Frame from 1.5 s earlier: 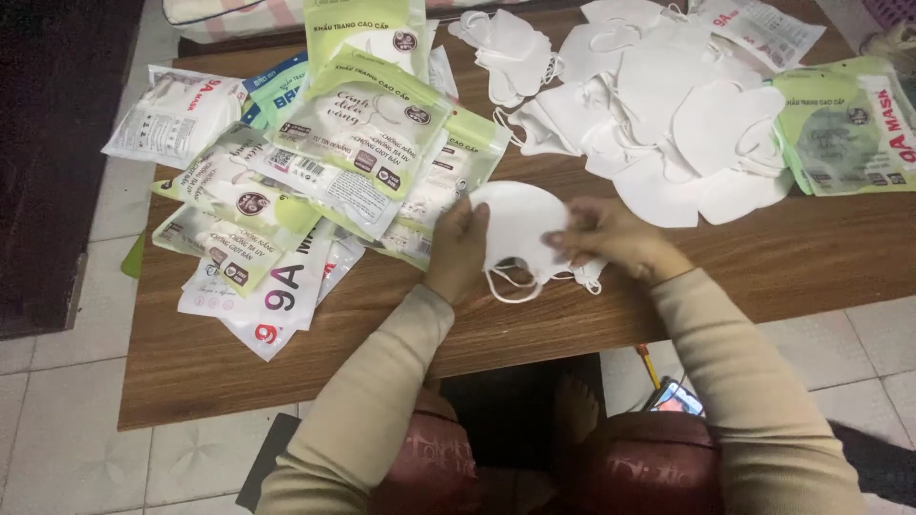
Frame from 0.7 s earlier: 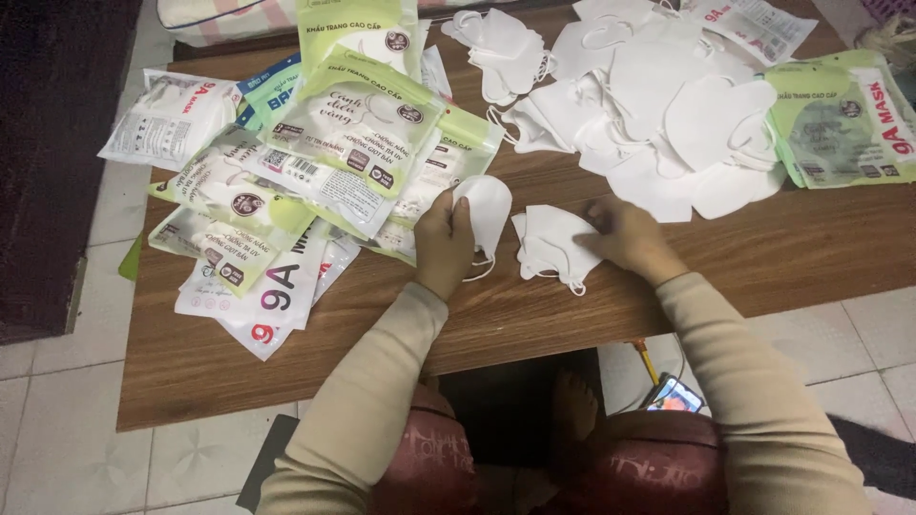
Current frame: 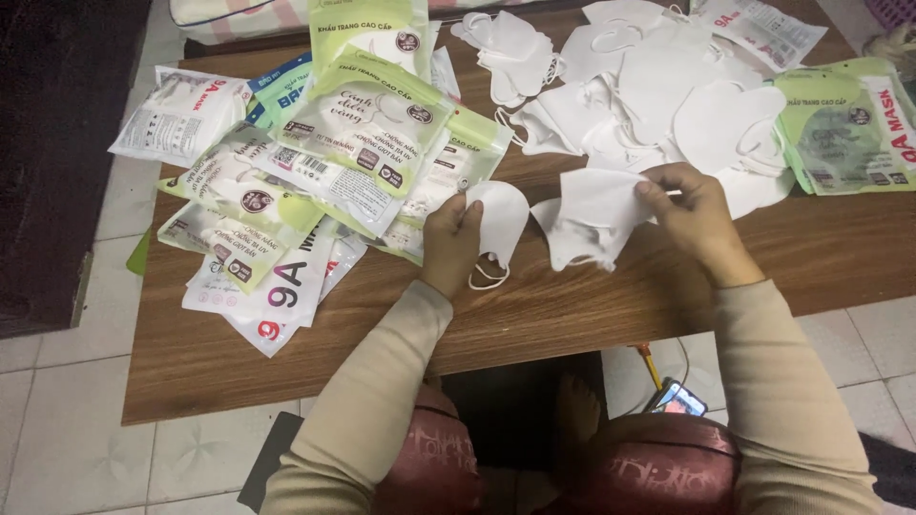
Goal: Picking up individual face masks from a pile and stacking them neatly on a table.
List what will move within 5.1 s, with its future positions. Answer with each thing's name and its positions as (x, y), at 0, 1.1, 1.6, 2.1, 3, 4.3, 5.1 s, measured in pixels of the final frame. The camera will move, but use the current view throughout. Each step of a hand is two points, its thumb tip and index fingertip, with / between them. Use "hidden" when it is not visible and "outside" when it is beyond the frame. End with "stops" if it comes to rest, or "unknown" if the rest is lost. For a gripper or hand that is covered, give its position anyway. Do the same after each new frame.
stack of white face masks: (497, 226) (507, 245) (498, 238) (501, 241) (510, 237) (501, 237) (527, 268)
white face mask: (604, 203) (520, 235) (500, 230) (501, 232) hidden hidden hidden
white face mask: (570, 240) (570, 240) (580, 239) (568, 235) (517, 226) (505, 233) hidden
white face mask: (555, 122) (555, 122) (555, 122) (555, 122) (553, 119) (585, 227) (539, 262)
left hand: (470, 206)/(480, 202) (494, 207)/(501, 206) (477, 206)/(486, 199) (489, 208)/(497, 208) (499, 203)/(489, 197) (484, 208)/(490, 200) (528, 223)/(535, 216)
right hand: (639, 183)/(639, 178) (560, 219)/(557, 214) (589, 234)/(605, 206) (574, 228)/(569, 220) (577, 142)/(580, 128) (635, 214)/(631, 203) (540, 214)/(531, 210)

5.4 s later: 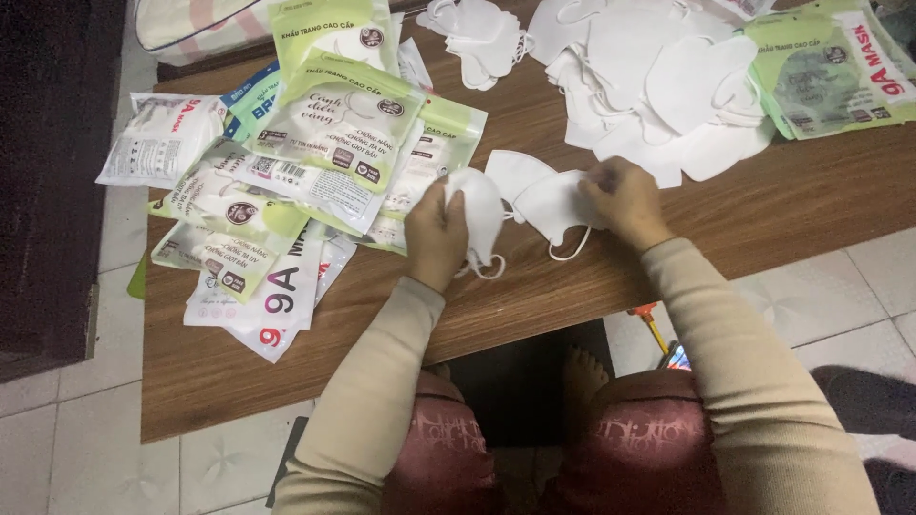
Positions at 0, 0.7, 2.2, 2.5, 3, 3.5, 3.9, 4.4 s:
stack of white face masks: (477, 217) (488, 222) (484, 227) (488, 227) (496, 229) (501, 230) (508, 235) (512, 233)
white face mask: (558, 205) (560, 182) hidden hidden hidden hidden hidden hidden
white face mask: (514, 175) (514, 175) (488, 212) (492, 209) (505, 219) (509, 219) (517, 225) (522, 221)
green plastic mask packets: (826, 72) (826, 72) (826, 72) (826, 72) (826, 72) (826, 72) (826, 72) (835, 36)
left hand: (457, 195)/(456, 181) (478, 196)/(474, 179) (490, 187)/(464, 185) (461, 208)/(465, 186) (470, 209)/(479, 188) (471, 209)/(481, 191) (476, 214)/(486, 196) (483, 214)/(489, 194)
right hand: (585, 182)/(592, 173) (570, 198)/(573, 202) (496, 228)/(497, 208) (480, 233)/(478, 219) (700, 150)/(734, 153) (630, 153)/(629, 170) (764, 131)/(757, 142) outside/(864, 54)

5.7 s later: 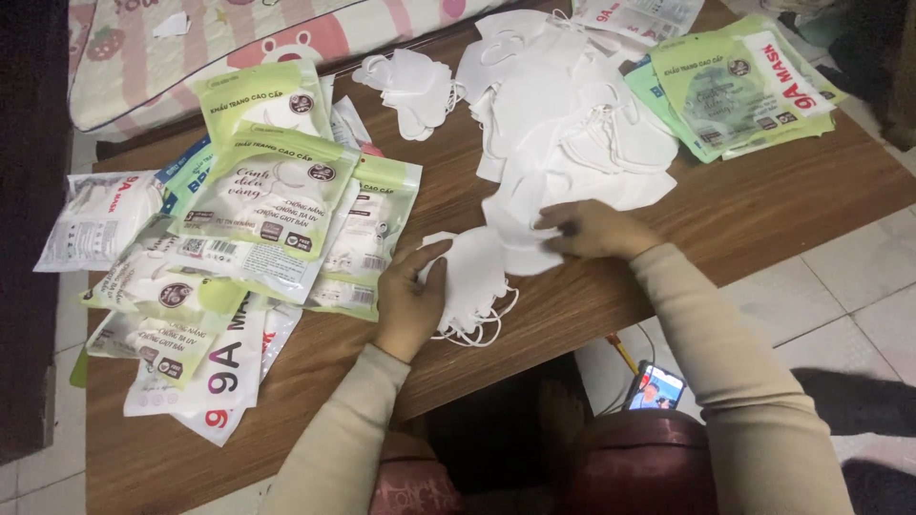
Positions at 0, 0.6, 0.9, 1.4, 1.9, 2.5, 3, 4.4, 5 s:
stack of white face masks: (469, 282) (466, 282) (466, 287) (466, 297) (459, 305) (464, 298) (464, 289) (451, 282) (447, 283)
white face mask: (532, 212) (532, 218) (532, 218) (533, 224) (517, 265) (465, 284) (465, 275) hidden hidden
white face mask: (530, 256) (531, 264) (531, 264) (531, 264) (529, 258) (526, 250) (518, 266) (451, 254) (444, 254)
white face mask: hidden hidden hidden hidden hidden hidden hidden (591, 186) (545, 241)
left hand: (440, 266)/(450, 245) (436, 264)/(448, 246) (439, 265)/(452, 249) (437, 270)/(451, 257) (443, 250)/(457, 255) (436, 260)/(436, 261) (443, 253)/(450, 245) (410, 243)/(423, 231) (411, 242)/(416, 227)
right hand: (548, 244)/(540, 225) (611, 167)/(608, 158) (600, 189)/(598, 175) (557, 238)/(555, 230) (545, 246)/(526, 235) (541, 286)/(531, 256) (529, 256)/(505, 240) (593, 202)/(593, 201) (575, 201)/(575, 192)

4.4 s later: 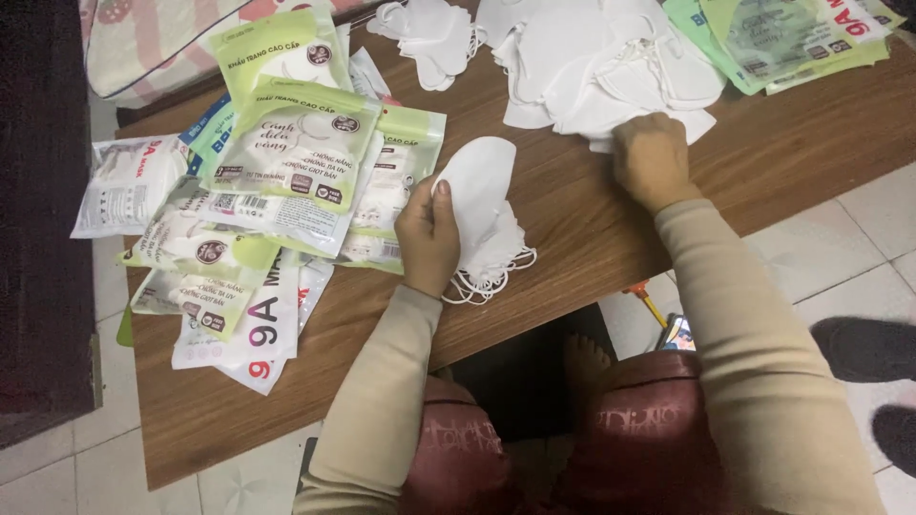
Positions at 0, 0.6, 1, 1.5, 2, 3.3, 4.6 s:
stack of white face masks: (479, 222) (475, 224) (476, 226) (484, 223) (485, 222) (495, 233) (487, 232)
white face mask: (618, 126) (572, 183) (567, 193) (565, 193) (568, 192) (532, 254) (486, 210)
white face mask: hidden hidden hidden hidden hidden (581, 168) (572, 193)
left hand: (437, 182)/(449, 170) (438, 182)/(442, 168) (446, 182)/(450, 169) (452, 183)/(458, 173) (454, 186)/(461, 176) (486, 205)/(482, 191) (458, 199)/(457, 182)
right hand: (620, 143)/(620, 142) (604, 138)/(603, 130) (617, 204)/(596, 180) (610, 211)/(603, 202) (601, 231)/(592, 195) (542, 243)/(534, 220) (602, 222)/(596, 213)

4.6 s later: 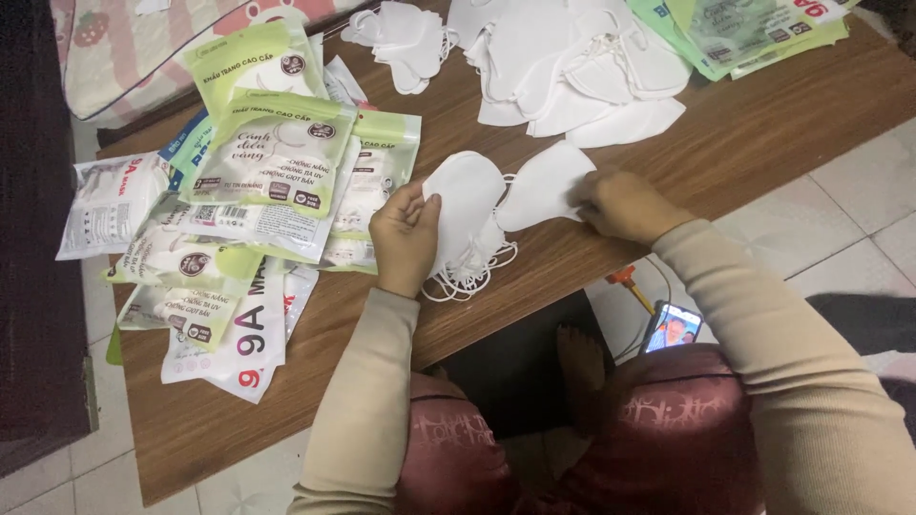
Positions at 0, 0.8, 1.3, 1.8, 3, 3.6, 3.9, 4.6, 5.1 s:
stack of white face masks: (465, 229) (478, 244) (476, 237) (470, 227) (480, 217) (467, 195) (466, 194) (468, 213) (468, 217)
white face mask: (545, 186) (517, 246) (485, 216) (468, 205) hidden hidden hidden hidden hidden
white face mask: hidden (552, 161) (552, 161) (547, 186) (481, 187) (449, 149) (444, 156) (459, 186) (460, 189)
white face mask: hidden hidden hidden hidden hidden (586, 54) (613, 99) (560, 195) (566, 191)
left hand: (435, 198)/(433, 182) (482, 222)/(484, 203) (461, 213)/(458, 194) (441, 199)/(439, 181) (456, 195)/(453, 181) (440, 183)/(439, 167) (439, 182)/(444, 163) (440, 189)/(435, 172) (438, 189)/(437, 176)
right hand: (578, 213)/(572, 204) (501, 230)/(504, 215) (530, 193)/(529, 181) (571, 212)/(570, 204) (545, 110)/(549, 108) (568, 43)/(570, 29) (602, 55)/(604, 27) (553, 177)/(530, 142) (569, 172)/(562, 159)

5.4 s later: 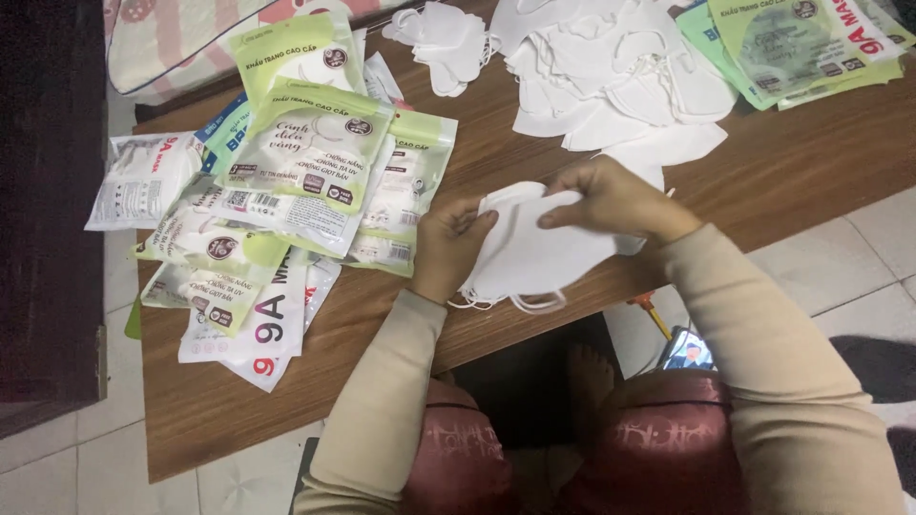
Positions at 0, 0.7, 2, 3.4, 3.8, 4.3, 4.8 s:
white face mask: (537, 250) (501, 218) hidden hidden hidden hidden hidden
white face mask: (637, 193) (600, 213) (540, 248) (508, 225) (506, 224) hidden hidden
white face mask: hidden hidden (636, 170) (607, 207) (614, 218) (541, 241) (515, 226)
left hand: (494, 212)/(496, 197) (476, 205)/(474, 191) (495, 216)/(497, 203) (480, 205)/(478, 191) (480, 207)/(476, 193) (487, 207)/(485, 195) (483, 207)/(480, 200)
right hand: (543, 227)/(535, 214) (575, 184)/(573, 165) (534, 223)/(526, 213) (607, 185)/(603, 170) (607, 199)/(602, 172) (541, 219)/(531, 208) (569, 156)/(569, 156)

